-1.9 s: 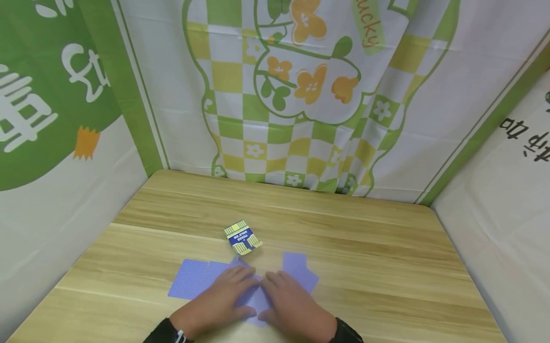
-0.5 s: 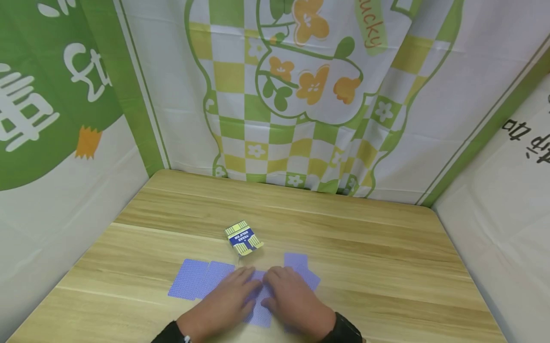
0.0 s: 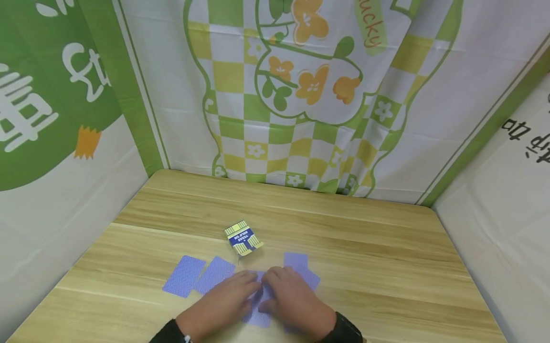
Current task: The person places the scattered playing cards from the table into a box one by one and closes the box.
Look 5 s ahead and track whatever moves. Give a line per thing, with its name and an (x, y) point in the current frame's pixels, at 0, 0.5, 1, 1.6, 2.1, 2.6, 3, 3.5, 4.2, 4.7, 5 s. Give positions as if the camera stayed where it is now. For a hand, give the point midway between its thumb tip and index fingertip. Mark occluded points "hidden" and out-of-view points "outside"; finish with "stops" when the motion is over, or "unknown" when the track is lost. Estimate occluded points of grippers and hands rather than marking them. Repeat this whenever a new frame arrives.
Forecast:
blue-backed playing card: hidden hidden (249, 297) (253, 297) (256, 288) (261, 280) (261, 279) (266, 278) (272, 269) (263, 263) (264, 263)
left hand: (250, 291) (252, 293) (250, 299) (252, 299) (253, 288) (246, 278) (246, 276) (249, 273) (238, 252) stops
right hand: (255, 292) (253, 292) (249, 287) (248, 294) (252, 286) (262, 276) (261, 278) (266, 278) (269, 271) (261, 266) (262, 265)

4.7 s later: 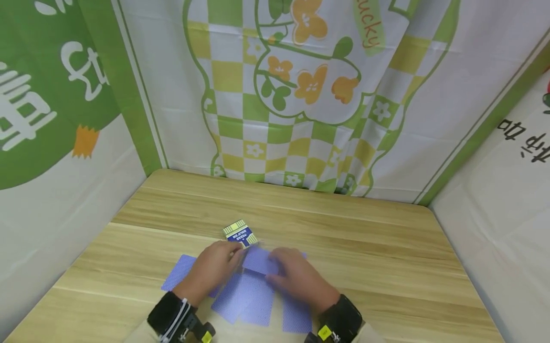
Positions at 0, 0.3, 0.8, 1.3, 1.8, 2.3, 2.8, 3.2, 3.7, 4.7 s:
blue-backed playing card: (262, 262) (263, 262) (260, 257) (258, 257) (256, 256) (253, 254) hidden hidden hidden hidden
left hand: (237, 250) (236, 247) (237, 248) (237, 248) (239, 250) (239, 251) (241, 254) (242, 255) (238, 257) (220, 276)
right hand: (260, 265) (261, 265) (257, 260) (253, 260) (250, 259) (246, 257) (254, 248) (253, 248) (275, 251) (259, 286)

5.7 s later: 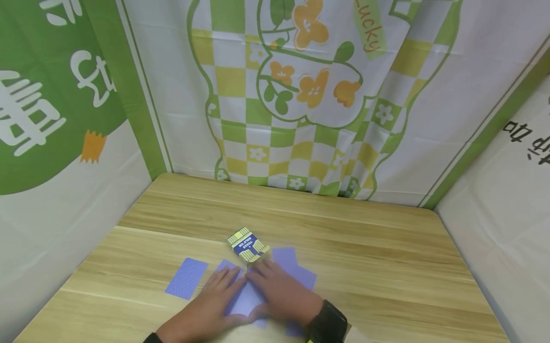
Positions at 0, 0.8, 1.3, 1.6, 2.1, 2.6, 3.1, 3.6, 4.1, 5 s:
blue-backed playing card: hidden hidden hidden hidden (242, 293) (249, 290) (266, 288) (270, 281) (270, 267) (265, 263)
blue-backed playing card: (223, 277) (233, 283) stops
left hand: (242, 291) (239, 295) (238, 296) (237, 295) (237, 288) (237, 288) (248, 291) (239, 264) (243, 254) (238, 254)
right hand: (239, 292) (236, 288) (235, 289) (233, 289) (236, 287) (247, 284) (250, 289) (267, 283) (269, 270) (262, 265)

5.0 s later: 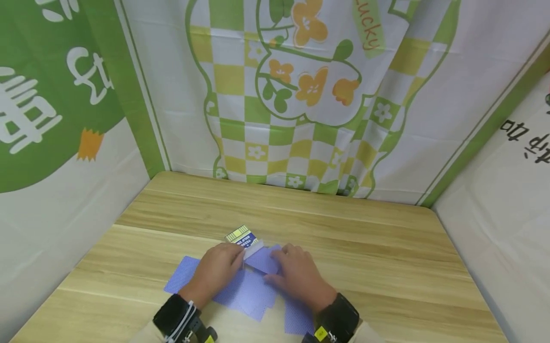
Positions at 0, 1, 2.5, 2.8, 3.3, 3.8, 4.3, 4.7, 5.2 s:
blue-backed playing card: (264, 261) (261, 259) (254, 254) hidden hidden hidden hidden hidden hidden
left hand: (237, 253) (240, 252) (239, 255) (238, 258) (238, 274) (221, 270) (190, 264) (186, 268) (188, 273)
right hand: (260, 264) (254, 261) (257, 250) (266, 250) (281, 269) (284, 284) (281, 284) stops

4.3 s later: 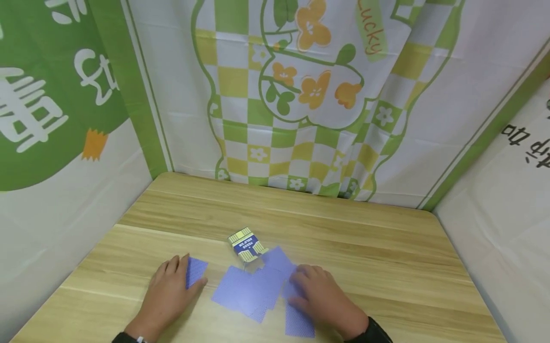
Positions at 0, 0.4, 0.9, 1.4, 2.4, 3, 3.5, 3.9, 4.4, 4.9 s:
blue-backed playing card: (188, 276) (187, 274) (191, 276) (198, 275) (211, 278) (229, 274) (228, 277) (229, 279) (222, 290) (221, 293)
left hand: (192, 265) (188, 268) (190, 273) (200, 274) (215, 281) (241, 285) (253, 293) (251, 294) (255, 298) (257, 298)
right hand: (282, 285) (280, 287) (280, 288) (279, 289) (269, 288) (260, 292) (251, 288) (253, 300) stops

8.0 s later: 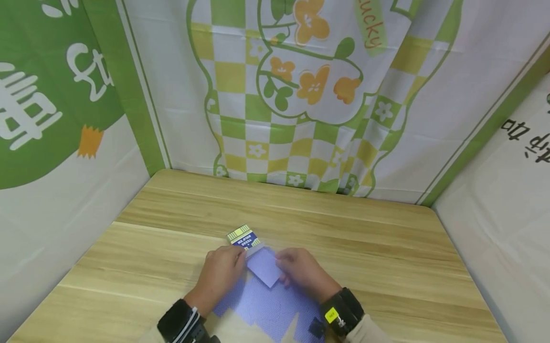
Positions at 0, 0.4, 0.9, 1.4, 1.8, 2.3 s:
blue-backed playing card: (266, 267) (264, 264) (262, 262) (258, 258) (255, 254) hidden
right hand: (269, 257) (266, 254) (262, 256) (257, 254) (257, 251) (260, 262)

